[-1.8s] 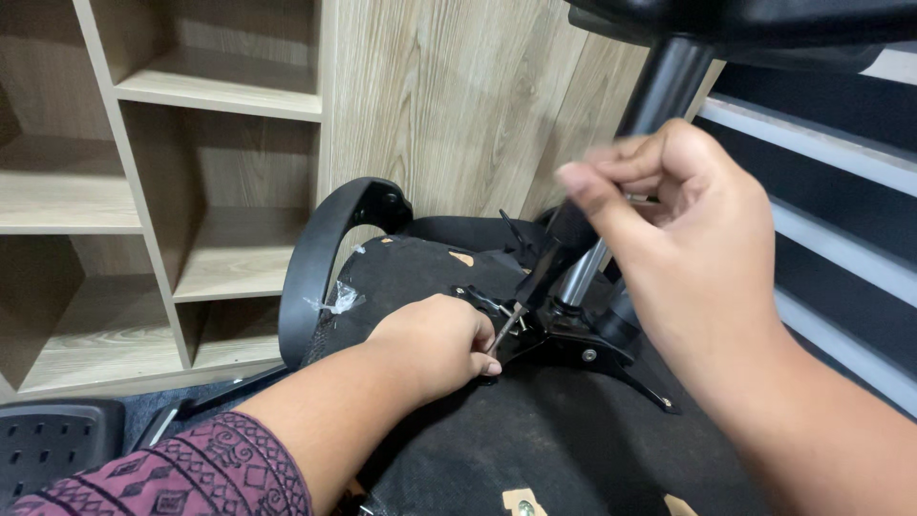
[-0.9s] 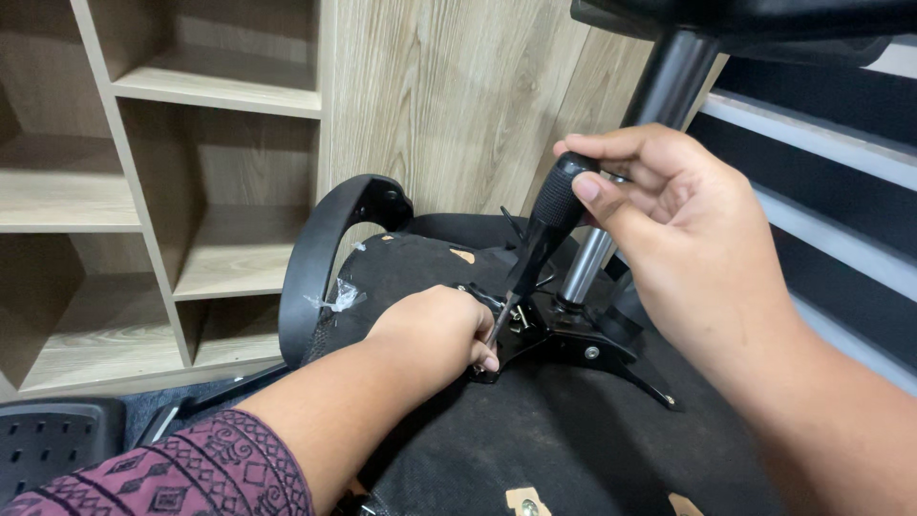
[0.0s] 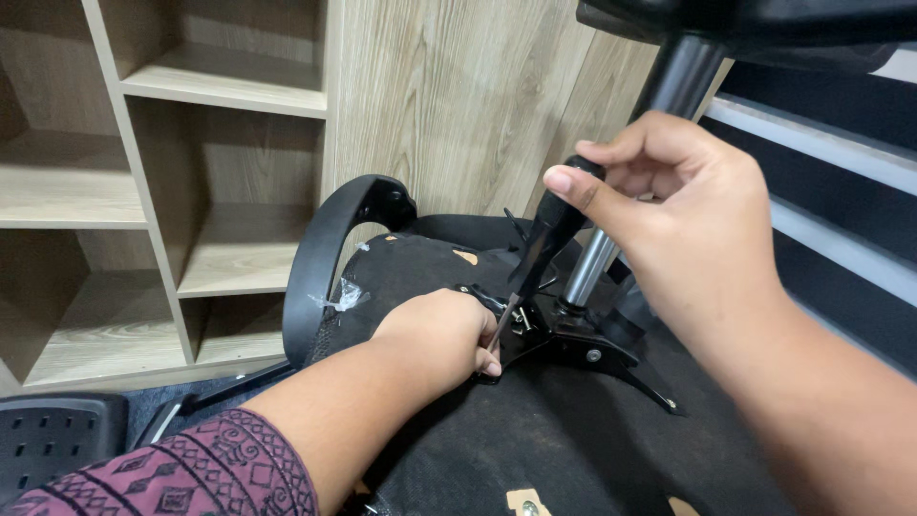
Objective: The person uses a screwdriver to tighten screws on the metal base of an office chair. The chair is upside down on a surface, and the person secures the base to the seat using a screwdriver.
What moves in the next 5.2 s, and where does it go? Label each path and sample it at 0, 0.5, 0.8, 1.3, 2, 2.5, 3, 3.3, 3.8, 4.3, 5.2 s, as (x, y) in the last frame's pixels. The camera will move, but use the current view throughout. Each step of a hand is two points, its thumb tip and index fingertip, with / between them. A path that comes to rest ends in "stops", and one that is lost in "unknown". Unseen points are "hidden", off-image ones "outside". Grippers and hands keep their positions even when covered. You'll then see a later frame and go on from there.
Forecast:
black-handled screwdriver: (540, 248) (539, 257) (519, 250) (537, 253) (527, 254) (545, 259) (549, 256) (558, 262) (545, 253) (538, 249) (538, 246)
left hand: (492, 371)/(484, 367) (487, 371)/(485, 370) (487, 369)/(484, 369) (485, 373)/(480, 374) (488, 374)/(483, 364) (497, 377)/(471, 365) (493, 379)/(472, 366) (489, 379)/(474, 364) (516, 365)/(489, 346) (559, 222)/(534, 159) (586, 250)/(537, 178)
right hand: (555, 180)/(572, 164) (531, 184)/(589, 190) (555, 184)/(544, 150) (554, 185)/(580, 172) (539, 195)/(552, 164) (570, 184)/(562, 166) (580, 195)/(572, 162) (590, 194)/(605, 177) (578, 196)/(575, 155) (540, 189)/(567, 167) (557, 187)/(577, 167)

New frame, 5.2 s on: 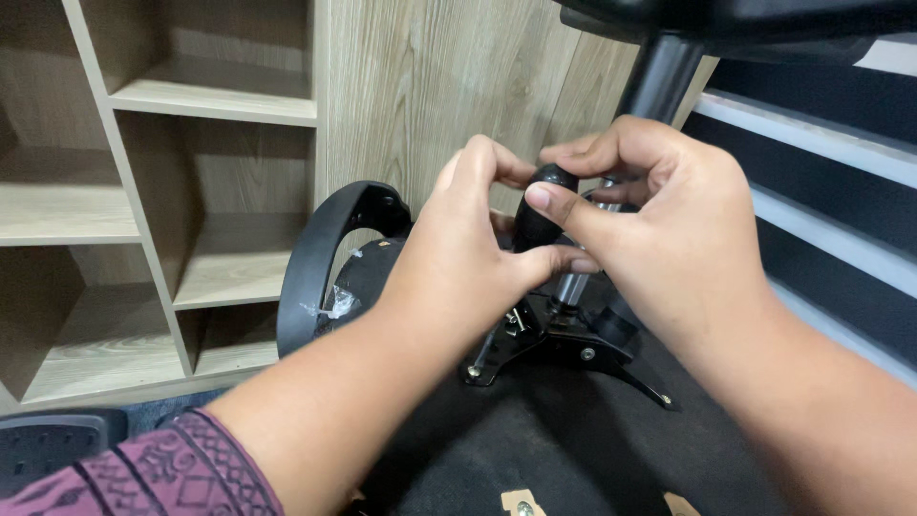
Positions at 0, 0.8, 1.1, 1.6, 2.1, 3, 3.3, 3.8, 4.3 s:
black-handled screwdriver: (521, 251) (519, 256) (515, 257) (523, 259) (521, 253) (533, 259) (526, 256) (521, 280) (531, 269)
left hand: (570, 253)/(519, 183) (568, 218)/(516, 186) (551, 198)/(531, 159) (566, 209)/(535, 150) (553, 250)/(527, 200) (473, 384)/(462, 368) (478, 381)/(467, 368) (481, 363)/(479, 314) (474, 380)/(466, 371)
right hand: (537, 193)/(556, 172) (556, 190)/(546, 171) (567, 183)/(553, 162) (558, 191)/(546, 166) (563, 199)/(545, 159) (565, 207)/(564, 174) (546, 207)/(554, 171) (524, 240)/(540, 199) (553, 223)/(569, 182)

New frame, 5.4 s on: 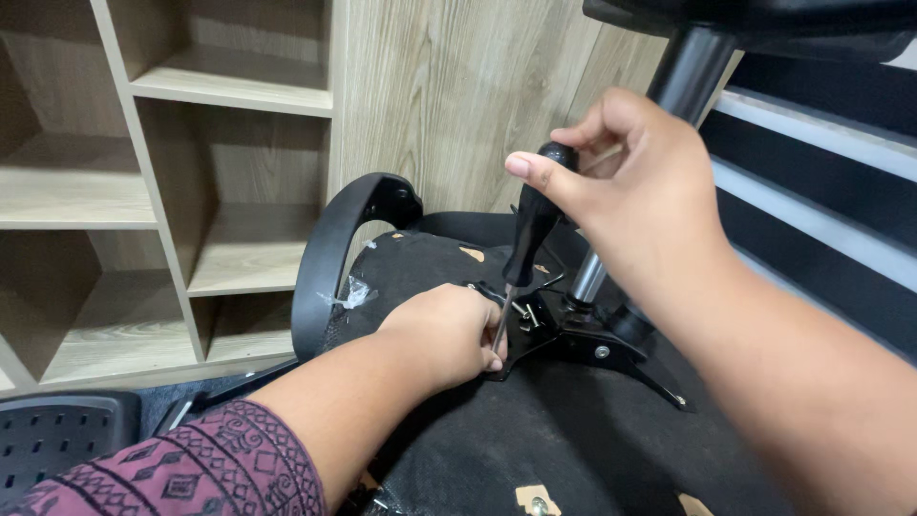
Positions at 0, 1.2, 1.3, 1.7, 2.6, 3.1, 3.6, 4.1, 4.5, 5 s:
black-handled screwdriver: (526, 244) (536, 242) (539, 243) (548, 242) (549, 251) (522, 251) (525, 249) (542, 250) (546, 246) (532, 243)
left hand: (487, 362)/(491, 363) (494, 367)/(487, 366) (494, 370)/(487, 368) (497, 375)/(489, 367) (505, 376)/(489, 366) (493, 373)/(487, 358) (490, 369)/(488, 361) (514, 368)/(506, 355) (588, 254)/(548, 226) (576, 252)/(531, 215)
right hand: (523, 163)/(563, 159) (565, 168)/(556, 144) (566, 168)/(567, 152) (563, 173)/(590, 157) (550, 173)/(585, 167) (537, 188)/(540, 150) (544, 166)/(547, 162) (557, 185)/(594, 175) (553, 179)/(606, 171) (559, 178)/(563, 160)

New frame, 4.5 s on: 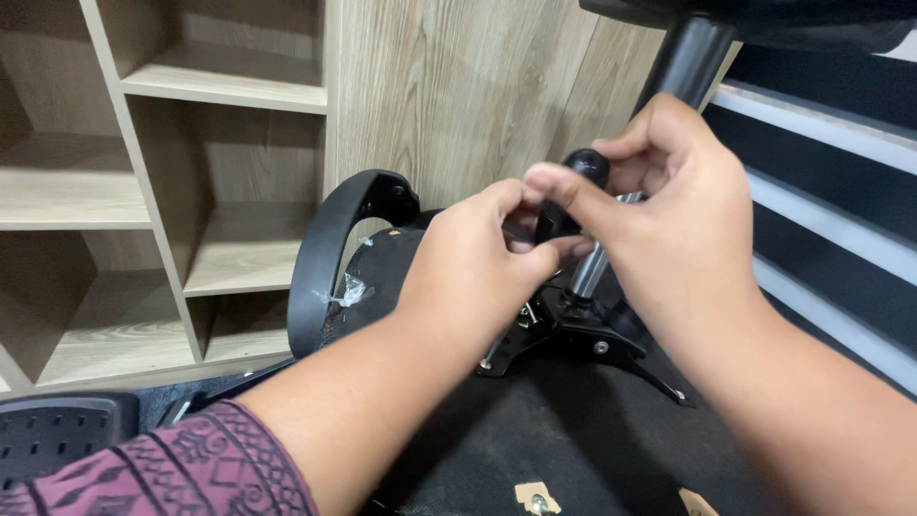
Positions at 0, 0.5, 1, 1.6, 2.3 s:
left hand: (586, 251)/(546, 223) (574, 249)/(527, 213) (558, 247)/(534, 230) (483, 369)/(475, 365) (488, 368)/(482, 360)
right hand: (550, 175)/(604, 167) (556, 174)/(560, 155) (555, 177)/(560, 162) (584, 178)/(590, 155) (575, 166)/(566, 152)

